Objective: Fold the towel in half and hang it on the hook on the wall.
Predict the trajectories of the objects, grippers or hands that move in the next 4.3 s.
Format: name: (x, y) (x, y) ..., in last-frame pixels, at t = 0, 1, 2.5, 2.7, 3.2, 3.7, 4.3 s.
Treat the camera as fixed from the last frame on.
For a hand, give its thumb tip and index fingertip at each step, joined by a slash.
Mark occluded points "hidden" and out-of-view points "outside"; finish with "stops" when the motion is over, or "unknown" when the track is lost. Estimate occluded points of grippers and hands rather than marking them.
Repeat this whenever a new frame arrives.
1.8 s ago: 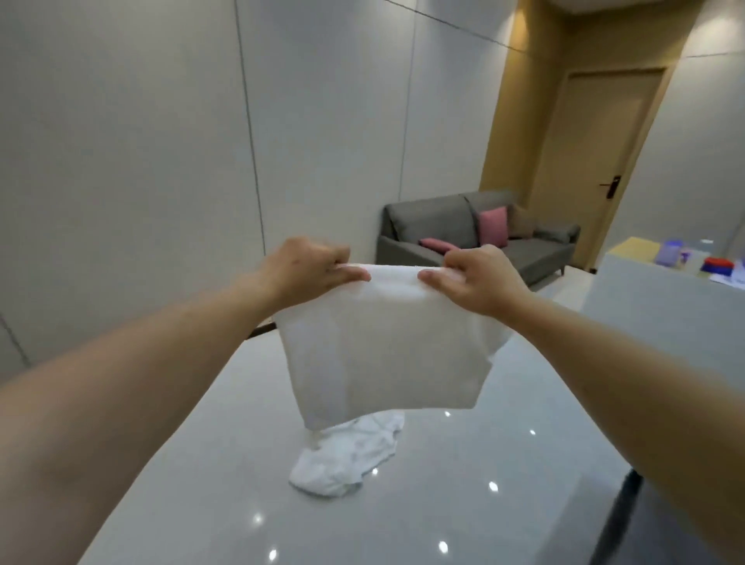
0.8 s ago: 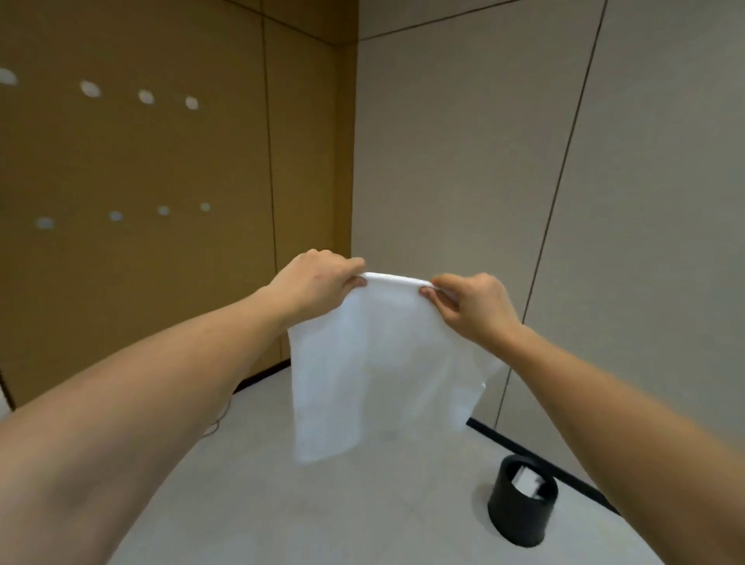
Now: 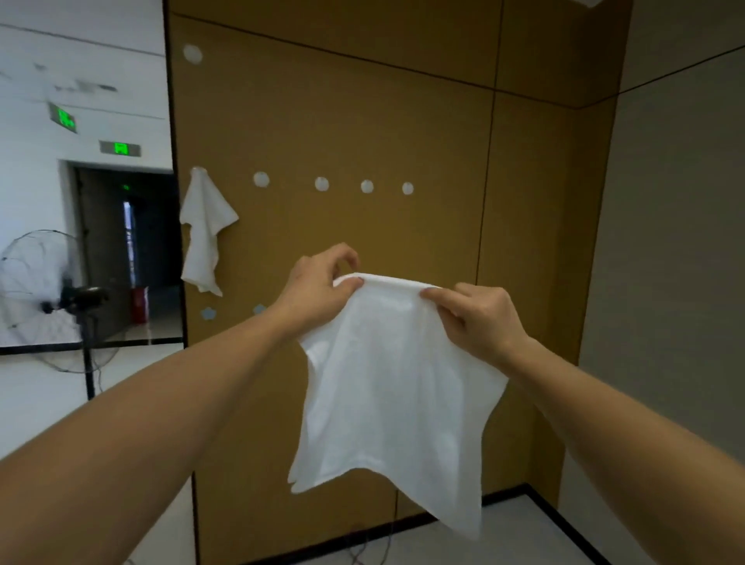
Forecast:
white towel: (396, 390) (287, 259) (265, 238) (259, 236) (243, 215) hidden hidden
left hand: (360, 276)/(357, 269) (260, 205)/(274, 197) (250, 208)/(250, 211) (247, 227)/(248, 223) (271, 236)/(276, 226) (410, 295)/(422, 277) outside
right hand: (439, 302)/(427, 291) (300, 213)/(293, 205) (269, 214)/(269, 215) (269, 228)/(268, 234) (294, 251)/(303, 239) (426, 319)/(448, 301) unknown

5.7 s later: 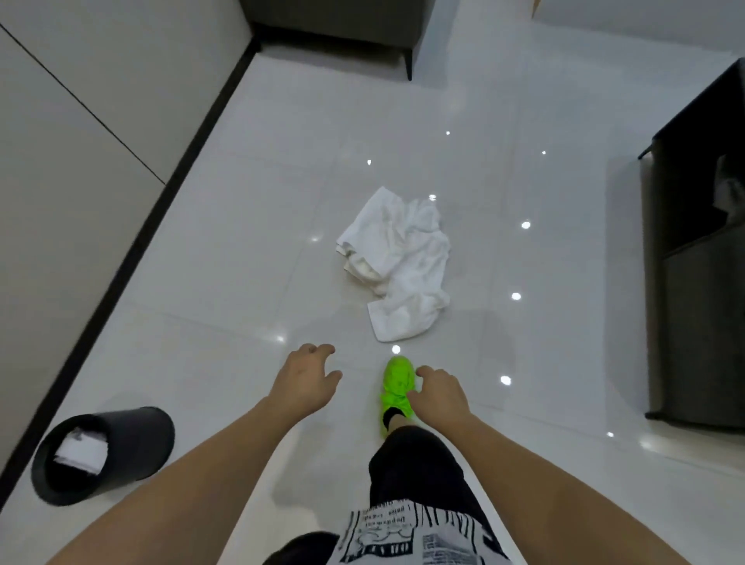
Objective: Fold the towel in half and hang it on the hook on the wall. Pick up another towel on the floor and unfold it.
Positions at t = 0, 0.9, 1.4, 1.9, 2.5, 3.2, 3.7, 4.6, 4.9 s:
white towel: (409, 305) (410, 302) (406, 300) (405, 252) (667, 138) outside outside outside outside
left hand: (337, 370)/(329, 348) (364, 287)/(363, 284) (372, 289)/(371, 288) (386, 245)/(378, 245) (605, 122)/(611, 115) unknown
right hand: (410, 391)/(418, 370) (412, 315)/(419, 321) (403, 307)/(404, 311) (434, 241)/(432, 250) outside outside outside unknown

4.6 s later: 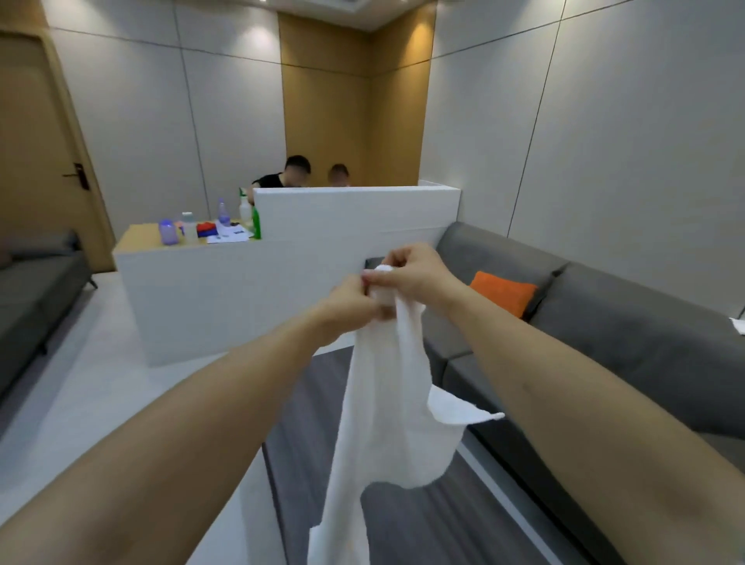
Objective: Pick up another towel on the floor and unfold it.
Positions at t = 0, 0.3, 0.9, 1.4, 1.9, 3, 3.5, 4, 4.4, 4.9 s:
white towel: (387, 414) (380, 410) (366, 369) (302, 325) (293, 253) outside outside (383, 559) (383, 559) outside
left hand: (395, 311)/(399, 292) (361, 274)/(364, 262) (323, 235)/(322, 242) (236, 222)/(235, 230) (238, 181)/(233, 187) outside outside (323, 519)/(320, 520) (334, 562)/(321, 564) (323, 516)/(316, 508)
right hand: (361, 273)/(382, 280) (380, 309)/(384, 309) (343, 274)/(348, 273) (324, 250)/(339, 250) (347, 203)/(352, 206) outside (493, 527)/(487, 535) (435, 477)/(438, 472) (423, 509)/(422, 506) (402, 492)/(403, 489)

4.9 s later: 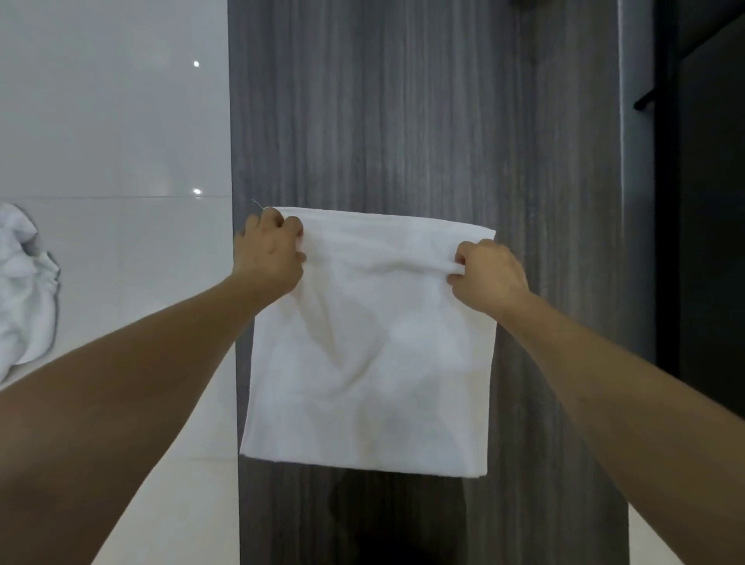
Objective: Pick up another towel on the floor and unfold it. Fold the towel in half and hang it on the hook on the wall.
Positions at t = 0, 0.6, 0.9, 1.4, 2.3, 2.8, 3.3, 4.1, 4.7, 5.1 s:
white towel: (375, 344) (379, 314) (378, 289) (378, 194) hidden outside outside hidden (422, 503) (393, 543)
left hand: (298, 248)/(292, 228) (299, 198)/(290, 192) (303, 182)/(296, 179) outside unknown
right hand: (455, 274)/(461, 265) (477, 218)/(485, 217) (478, 209)/(483, 203) outside unknown

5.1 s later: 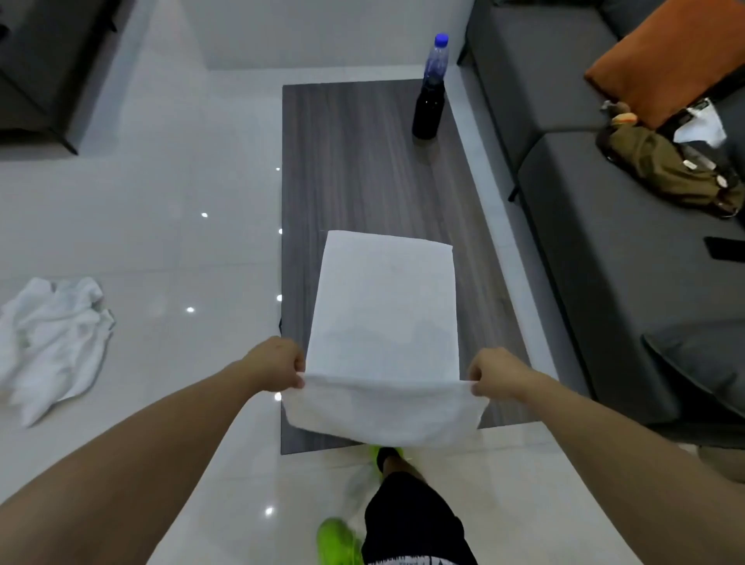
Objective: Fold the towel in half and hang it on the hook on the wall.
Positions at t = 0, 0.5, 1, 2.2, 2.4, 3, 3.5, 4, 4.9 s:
white towel: (384, 344) (393, 272) (390, 282) hidden hidden hidden hidden hidden hidden
left hand: (302, 383)/(298, 375) (342, 210)/(333, 201) (333, 340)/(312, 329) unknown
right hand: (481, 389)/(476, 393) (473, 226)/(478, 223) (443, 347)/(457, 344) unknown

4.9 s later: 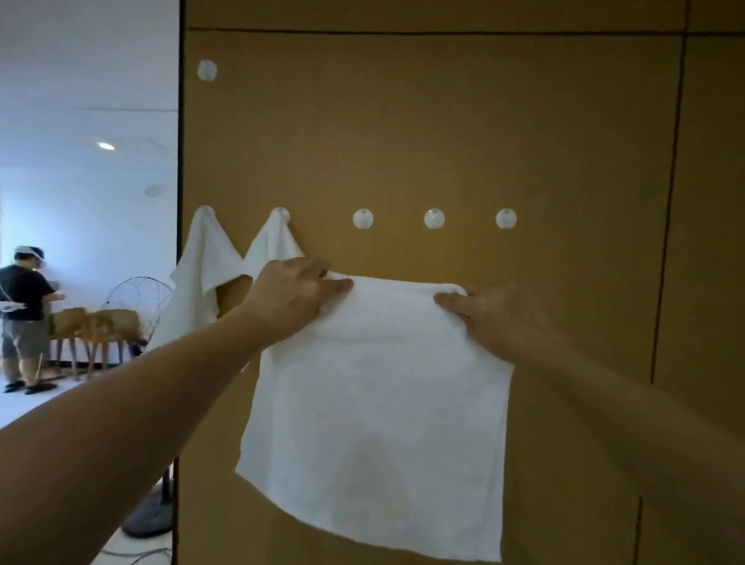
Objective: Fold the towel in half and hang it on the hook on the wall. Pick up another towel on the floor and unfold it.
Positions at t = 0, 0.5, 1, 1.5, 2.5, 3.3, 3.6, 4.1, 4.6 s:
white towel: (384, 414) (357, 317) (355, 293) (361, 300) (334, 276) hidden hidden hidden hidden
left hand: (316, 298)/(342, 281) (321, 238)/(337, 227) (333, 232)/(344, 223) (355, 243)/(348, 243) (393, 298)/(402, 286) unknown
right hand: (464, 309)/(439, 294) (408, 244)/(390, 228) (393, 237)/(384, 229) (366, 251)/(367, 260) (435, 329)/(452, 310) unknown

